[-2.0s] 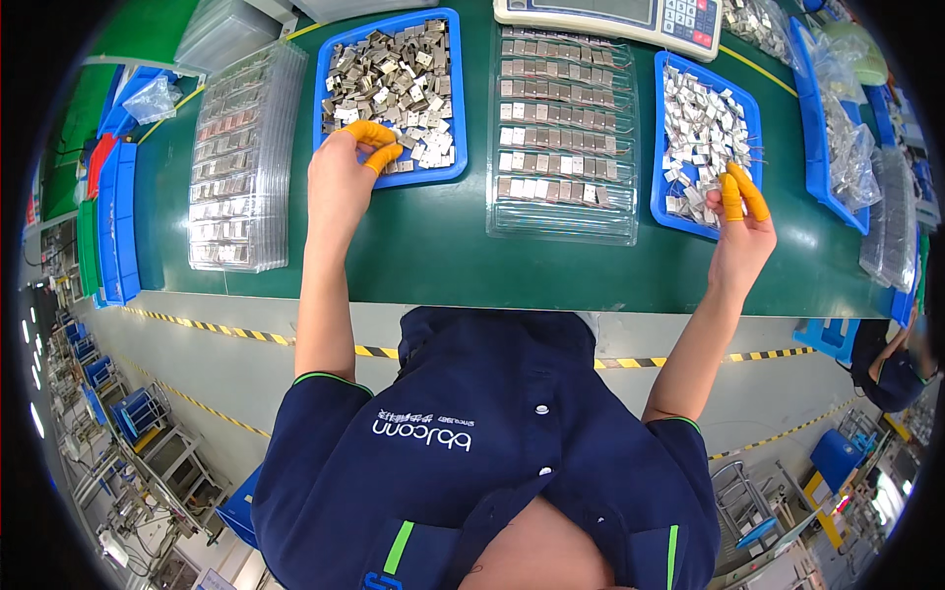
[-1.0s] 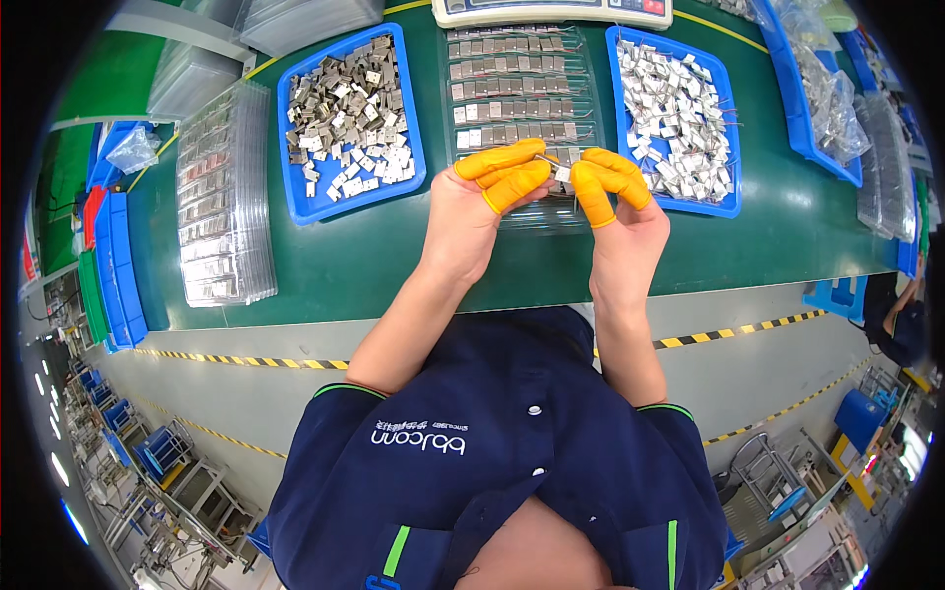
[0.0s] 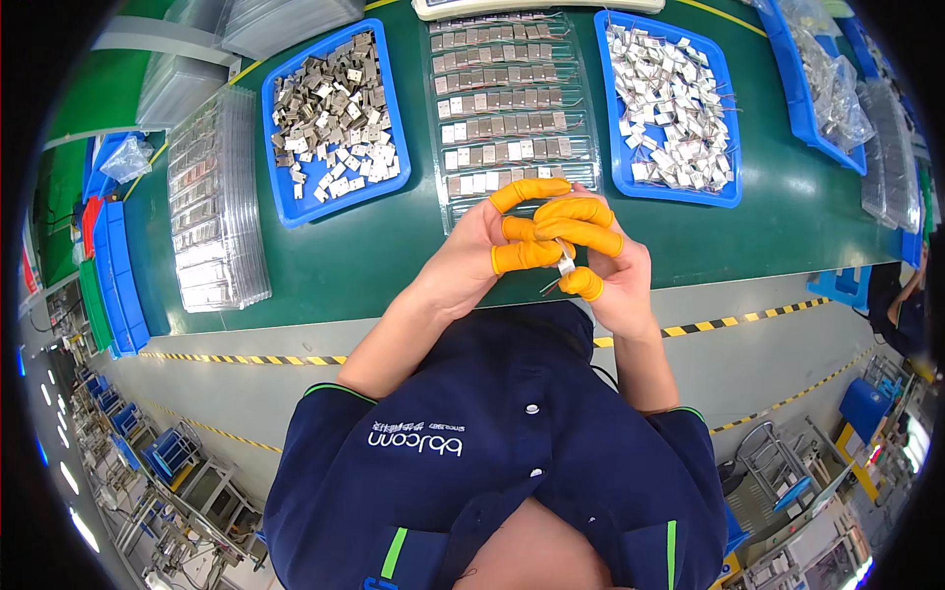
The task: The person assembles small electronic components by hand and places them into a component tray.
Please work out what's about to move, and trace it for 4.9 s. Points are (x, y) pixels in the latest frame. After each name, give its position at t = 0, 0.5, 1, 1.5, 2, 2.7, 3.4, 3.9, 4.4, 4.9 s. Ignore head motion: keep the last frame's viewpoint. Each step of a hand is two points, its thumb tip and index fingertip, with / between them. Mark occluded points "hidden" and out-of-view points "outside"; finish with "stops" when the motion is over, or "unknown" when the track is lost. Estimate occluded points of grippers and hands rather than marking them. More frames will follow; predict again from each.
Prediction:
small metal connector shell: (563, 249) (575, 257) (561, 208) (582, 222) (588, 189) (573, 155) (565, 178) stops
left hand: (558, 244)/(564, 186) (556, 261)/(557, 214) (544, 213)/(551, 208) (564, 231)/(567, 218) (572, 198)/(576, 181) (559, 161)/(561, 152) (544, 234)/(559, 186) (544, 231)/(561, 185) (401, 189)/(386, 161) (368, 167)/(352, 155)
right hand: (551, 284)/(548, 231) (560, 278)/(573, 233) (567, 237)/(579, 211) (592, 247)/(588, 231) (611, 203)/(620, 165) (592, 174)/(597, 154) (606, 185)/(603, 179) (621, 185)/(614, 167) (691, 149)/(703, 125) (714, 130)/(719, 124)

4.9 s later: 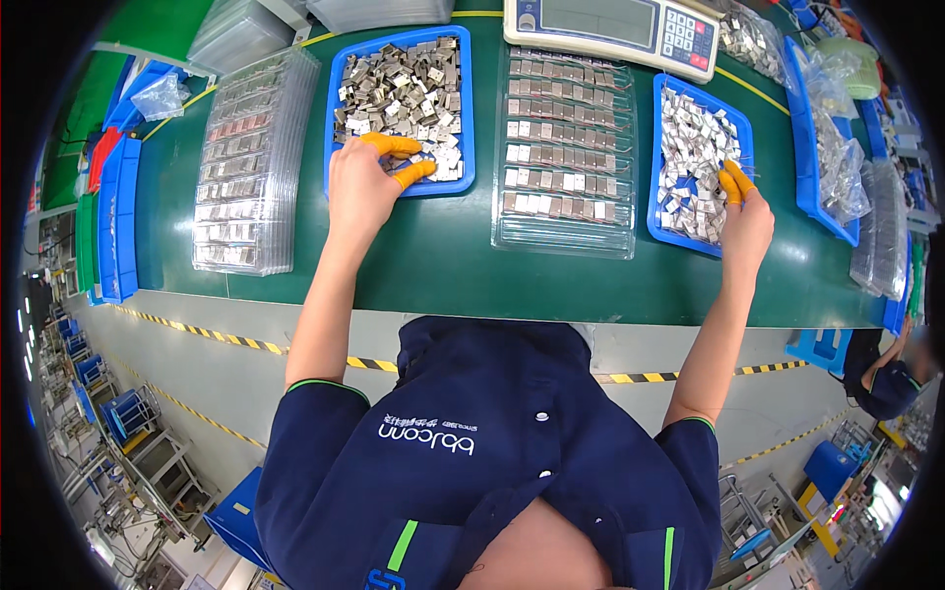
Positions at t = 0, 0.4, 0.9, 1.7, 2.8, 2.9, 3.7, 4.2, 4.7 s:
small metal connector shell: hidden hidden (432, 153) (510, 176) (507, 213) (502, 228) (469, 191) (461, 218) (488, 226)
white connector insert with wire leads: hidden (727, 187) (713, 174) (530, 181) hidden hidden hidden hidden hidden
left hand: (424, 164)/(410, 149) (425, 166)/(415, 151) (425, 160)/(426, 143) (497, 191)/(497, 163) (499, 222)/(506, 219) (493, 225)/(501, 221) (438, 215)/(430, 207) (465, 239)/(462, 227) (481, 241)/(489, 230)
right hand: (732, 193)/(736, 189) (736, 187)/(741, 175) (712, 192)/(720, 174) (551, 195)/(559, 162) (524, 227)/(528, 206) (510, 245)/(506, 227) (479, 209)/(495, 185) (484, 242)/(477, 222) (501, 256)/(502, 229)

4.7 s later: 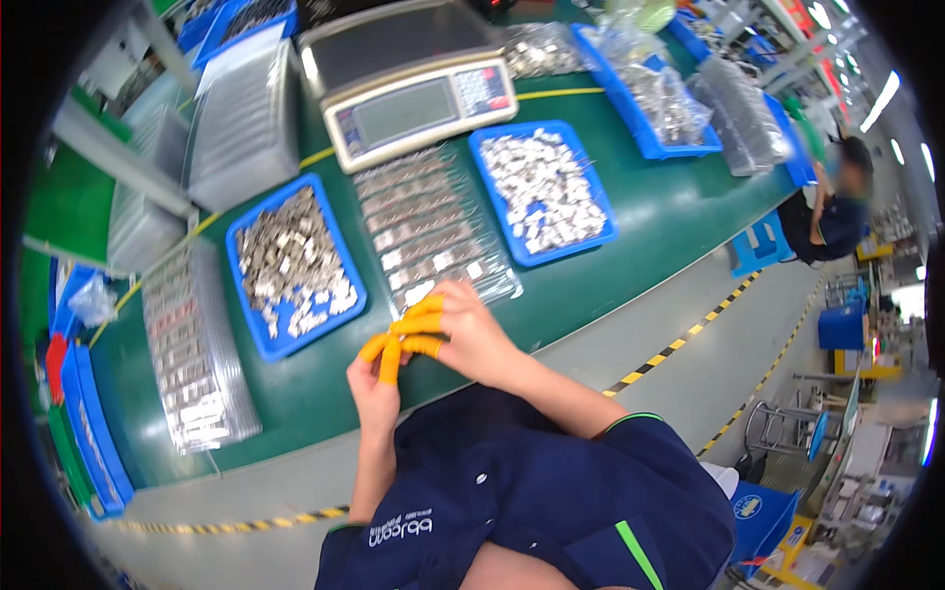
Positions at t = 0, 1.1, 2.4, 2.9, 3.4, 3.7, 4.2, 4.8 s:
small metal connector shell: (393, 330) (409, 320) hidden hidden (410, 322) stops
small metal connector shell: hidden hidden hidden hidden hidden (298, 247) (265, 243) (376, 246)
left hand: (395, 345)/(397, 334) (406, 326)/(408, 315) (426, 345)/(420, 315) (415, 359)/(407, 333) (285, 253)/(258, 224) (291, 256)/(284, 238) (259, 255)/(252, 239) (370, 260)/(369, 235)
right hand: (412, 349)/(402, 327) (433, 326)/(427, 306) unknown

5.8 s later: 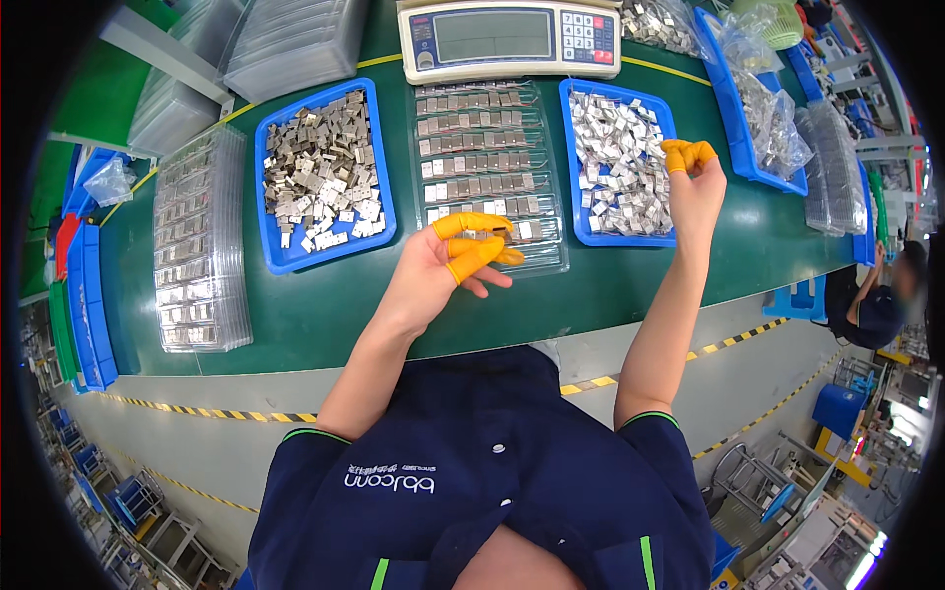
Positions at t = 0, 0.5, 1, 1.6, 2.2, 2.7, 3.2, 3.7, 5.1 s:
small metal connector shell: (502, 235) (490, 217) (500, 227) (494, 221) (508, 255) (501, 271) (482, 260) (450, 260) (452, 264)
white connector insert with wire leads: (660, 149) (615, 164) (527, 209) (513, 229) (516, 264) hidden hidden hidden hidden
left hand: (495, 247)/(507, 232) (482, 224)/(484, 197) (487, 242)/(489, 213) (477, 231)/(479, 204) (490, 257)/(478, 198) (488, 278)/(479, 198) (471, 275)/(465, 257) (443, 267)/(446, 255) (369, 200)/(352, 181)
right hand: (667, 148)/(674, 155) (623, 175)/(631, 156) (535, 228)/(541, 200) (522, 247)/(529, 222) (508, 281)/(507, 231) (491, 299)/(485, 255) (500, 271)/(482, 243) (544, 253)/(551, 216) (625, 194)/(636, 177)

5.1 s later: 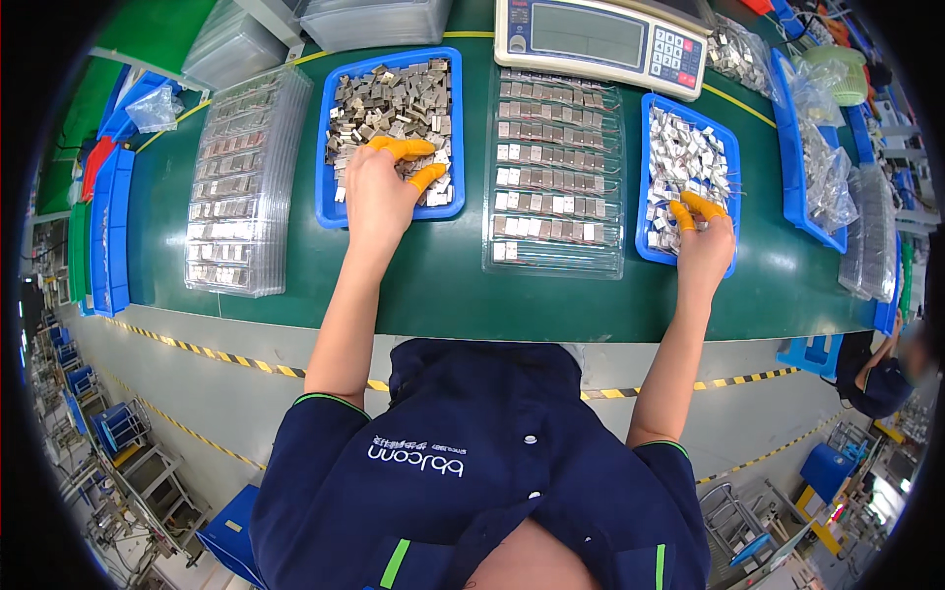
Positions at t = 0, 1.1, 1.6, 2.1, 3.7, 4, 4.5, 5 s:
small metal connector shell: hidden (445, 154) (479, 173) (502, 176) (569, 208) (568, 215) (560, 261) (555, 249)
white connector insert with wire leads: hidden hidden hidden (676, 188) (594, 217) (582, 227) (567, 266) hidden
left hand: (433, 171)/(419, 148) (432, 163)/(431, 142) (465, 180)/(471, 160) (483, 181)/(490, 161) (555, 227)/(556, 202) (554, 233)/(556, 208) (544, 263)/(552, 240) (540, 258)/(543, 233)
right hand: (681, 215)/(694, 201) (700, 202)/(714, 189) (714, 208)/(726, 194) (684, 205)/(694, 200) (602, 237)/(606, 217) (599, 242)/(602, 224) (571, 270)/(565, 243) (564, 270)/(563, 245)

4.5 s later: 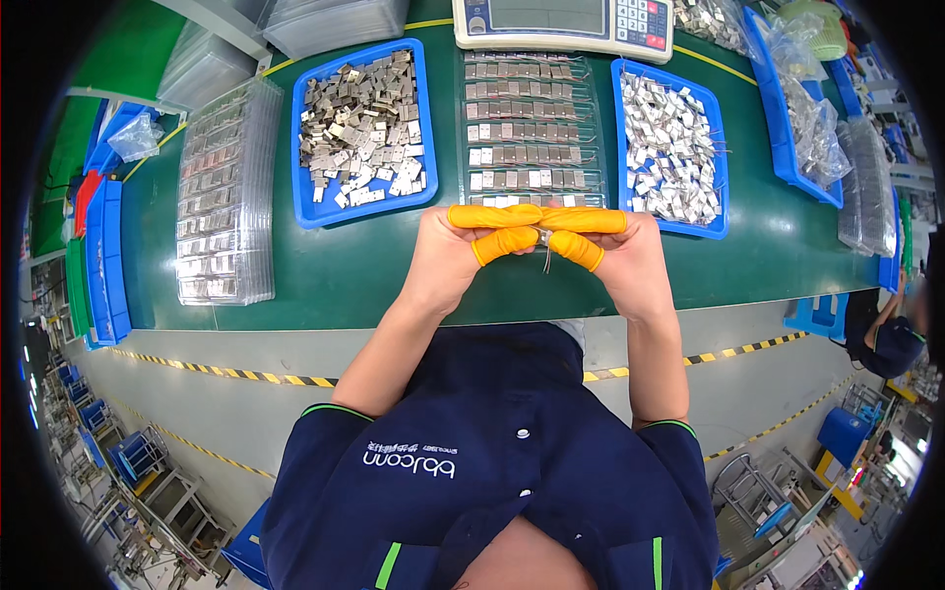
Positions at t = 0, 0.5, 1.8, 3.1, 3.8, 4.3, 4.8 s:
small metal connector shell: (540, 235) (535, 223) (500, 230) (500, 230) (500, 230) (500, 230) hidden
small metal connector shell: hidden hidden hidden (405, 131) (508, 165) (522, 183) (535, 201)
white connector insert with wire leads: hidden hidden hidden (674, 167) (527, 176) (538, 180) (543, 208)
left hand: (524, 239)/(530, 214) (520, 234)/(521, 209) (407, 193)/(399, 168) (403, 155)/(404, 133) (492, 180)/(493, 154) unknown
right hand: (552, 243)/(544, 216) (546, 244)/(542, 218) (649, 188)/(665, 171) (675, 181)/(683, 163) (544, 190)/(544, 167) (555, 194)/(553, 174) (541, 220)/(545, 194)

